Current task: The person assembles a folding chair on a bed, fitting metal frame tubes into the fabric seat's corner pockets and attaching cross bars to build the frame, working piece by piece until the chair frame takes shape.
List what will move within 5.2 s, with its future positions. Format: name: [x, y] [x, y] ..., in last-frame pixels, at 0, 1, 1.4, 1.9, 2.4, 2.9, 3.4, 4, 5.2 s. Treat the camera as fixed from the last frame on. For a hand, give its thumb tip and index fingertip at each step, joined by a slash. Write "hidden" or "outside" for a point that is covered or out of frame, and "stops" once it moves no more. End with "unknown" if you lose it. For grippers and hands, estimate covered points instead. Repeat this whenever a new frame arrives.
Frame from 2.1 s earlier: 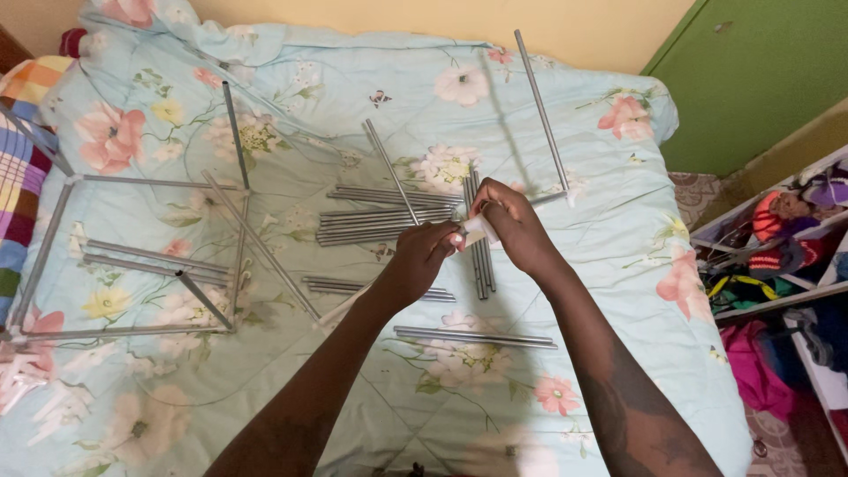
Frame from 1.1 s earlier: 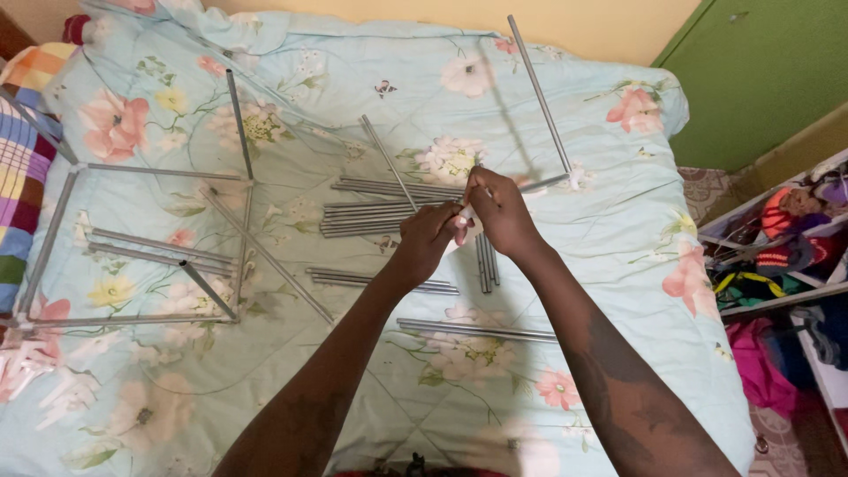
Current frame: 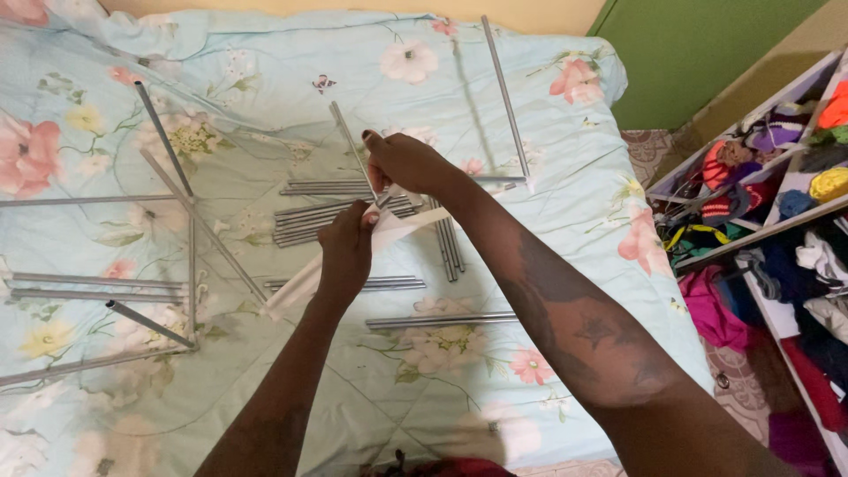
metal tube frame with white fabric panel: [384, 236] [386, 252] [364, 245] [362, 209] [370, 234] [371, 247] stops
gray metal tube: [444, 318] [444, 318] [444, 318] [444, 318] [444, 318] [444, 318] [463, 339] [488, 297] [499, 257]
gray metal tube: [444, 323] [444, 323] [444, 323] [444, 323] [444, 323] [444, 323] [461, 347] [455, 336] [455, 336]
left hand: [371, 212]/[370, 214] [389, 263]/[361, 219] [270, 246]/[290, 249] [305, 245]/[304, 237] [338, 285]/[343, 285] [359, 304]/[358, 312] [403, 304]/[397, 303] [444, 326]/[447, 304] [448, 307]/[447, 309]
right hand: [366, 133]/[379, 189] [397, 263]/[419, 267] [408, 253]/[411, 244] [431, 273]/[427, 257] [460, 297]/[445, 286] [486, 320]/[481, 301] [491, 346]/[487, 335] [503, 302]/[498, 294] [479, 289]/[481, 284]

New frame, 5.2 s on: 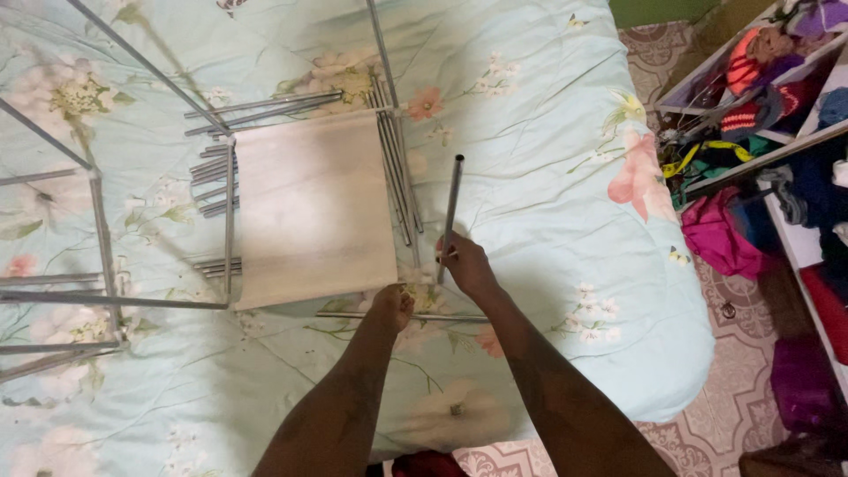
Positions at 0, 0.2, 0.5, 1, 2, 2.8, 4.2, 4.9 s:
metal tube frame with white fabric panel: [314, 208] [313, 207] [303, 205] [281, 195] [269, 178] [262, 167] [275, 175] [278, 176]
gray metal tube: [450, 220] [479, 212] [498, 186] [429, 113] [328, 50] [329, 24] [350, 44] [349, 56]
left hand: [409, 273]/[408, 275] [407, 266]/[408, 268] [394, 270]/[380, 266] [373, 260]/[337, 247] [355, 224]/[351, 217] [351, 200]/[352, 197] [368, 221]/[368, 215] [367, 226]/[367, 221]
right hand: [438, 254]/[441, 248] [448, 251]/[449, 249] [447, 235]/[446, 232] [400, 209]/[398, 192] [341, 165]/[351, 145] [335, 173]/[335, 155] [370, 187]/[356, 168] [358, 207]/[355, 174]

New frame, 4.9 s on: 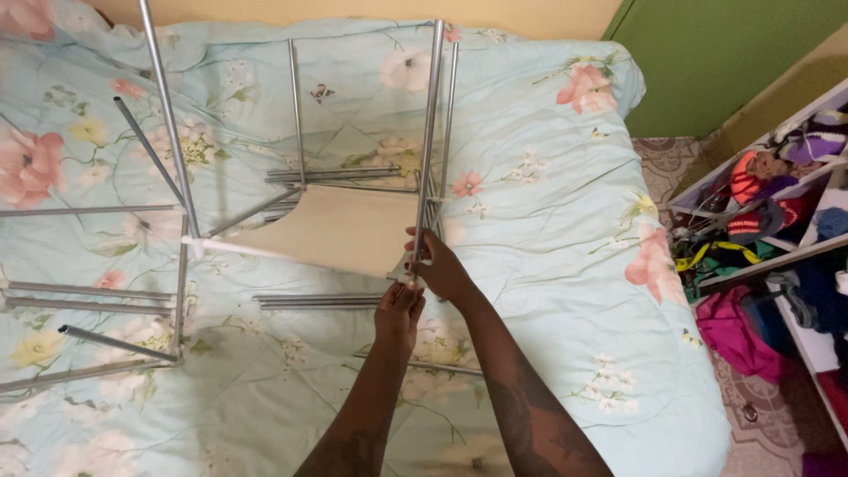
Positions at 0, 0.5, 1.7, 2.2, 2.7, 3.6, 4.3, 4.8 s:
metal tube frame with white fabric panel: [344, 231] [339, 239] [350, 247] [361, 260] [344, 262] [313, 268] [315, 264] [323, 262]
gray metal tube: [427, 148] [425, 168] [438, 192] [461, 303] [458, 308] [446, 305] [440, 292] [432, 298]
left hand: [411, 281]/[411, 277] [414, 293]/[410, 286] [432, 301]/[428, 303] [217, 291]/[171, 312] [188, 284]/[201, 303] [144, 290]/[161, 308] [170, 273]/[175, 257] [204, 275]/[212, 284]
right hand: [410, 263]/[411, 236] [415, 273]/[420, 264] [423, 250]/[424, 235] [446, 312]/[449, 290] [449, 294]/[451, 290] [442, 287]/[442, 291] [435, 263]/[447, 265] [439, 276]/[439, 276]

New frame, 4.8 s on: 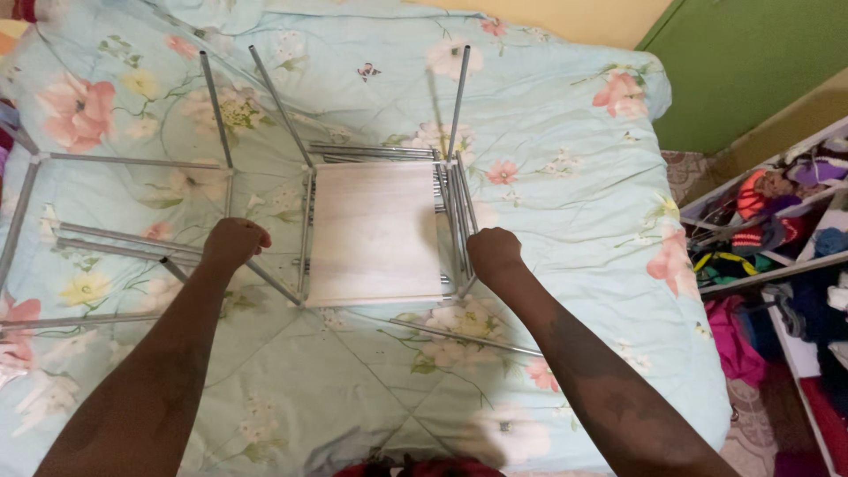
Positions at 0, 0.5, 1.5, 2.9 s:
left hand: [262, 233]/[268, 243] [260, 241]/[271, 245] [243, 221]/[236, 222] [361, 255]/[359, 235]
right hand: [483, 254]/[483, 254] [486, 255]/[484, 253] [481, 258]/[490, 246] [429, 250]/[437, 227]

